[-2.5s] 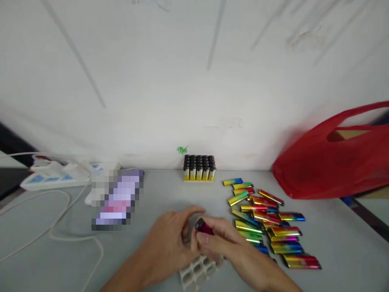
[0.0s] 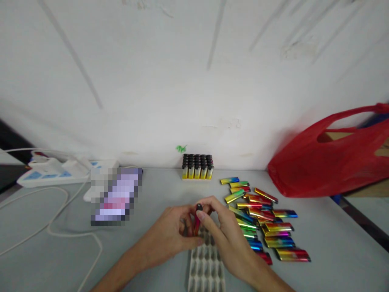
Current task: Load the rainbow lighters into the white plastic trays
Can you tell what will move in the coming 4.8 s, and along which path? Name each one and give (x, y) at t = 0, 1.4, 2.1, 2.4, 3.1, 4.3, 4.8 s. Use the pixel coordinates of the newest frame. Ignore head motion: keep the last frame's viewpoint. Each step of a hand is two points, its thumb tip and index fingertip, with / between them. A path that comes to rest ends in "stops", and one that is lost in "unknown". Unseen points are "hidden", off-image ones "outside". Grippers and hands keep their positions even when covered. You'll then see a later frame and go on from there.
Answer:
blue and gold lighter: (229, 180) (215, 202) (217, 199) (220, 204) (219, 211) (203, 222) (203, 218)
left hand: (203, 243)/(194, 234) (203, 238)/(196, 230) (203, 240)/(195, 231) (203, 239)/(196, 230) (205, 239)/(197, 229) (204, 234)/(199, 228) (206, 234)/(197, 234)
right hand: (196, 210)/(194, 214) (210, 205)/(207, 209) (209, 200)/(205, 192) (221, 185)/(215, 216) (215, 200)/(219, 223) (198, 216)/(200, 229) (228, 189)/(235, 179)

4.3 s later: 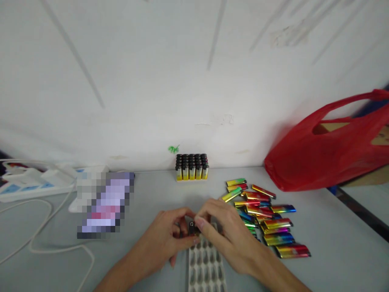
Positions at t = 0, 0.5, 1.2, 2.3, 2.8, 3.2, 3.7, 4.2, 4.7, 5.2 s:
green and gold lighter: (236, 182) (236, 182) (205, 200) (221, 204) (214, 211) (217, 213) (214, 210) (203, 217) stops
right hand: (193, 220)/(197, 233) (225, 188)/(232, 176) (204, 210)/(200, 198) (216, 186)/(205, 182) (209, 193)/(212, 221) (211, 199)/(219, 225) (212, 190)/(209, 213) (200, 207)/(197, 219) (220, 194)/(218, 194) (225, 194)/(239, 191)

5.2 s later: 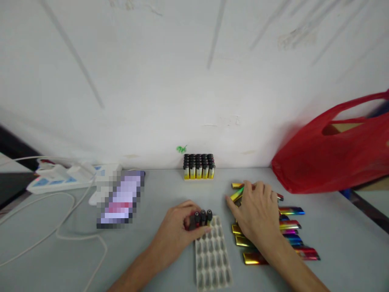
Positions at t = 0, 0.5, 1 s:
red and gold lighter: (241, 186) (233, 185) (228, 190)
right hand: (231, 194)/(244, 192) (229, 191)/(235, 184) (224, 191)/(230, 188)

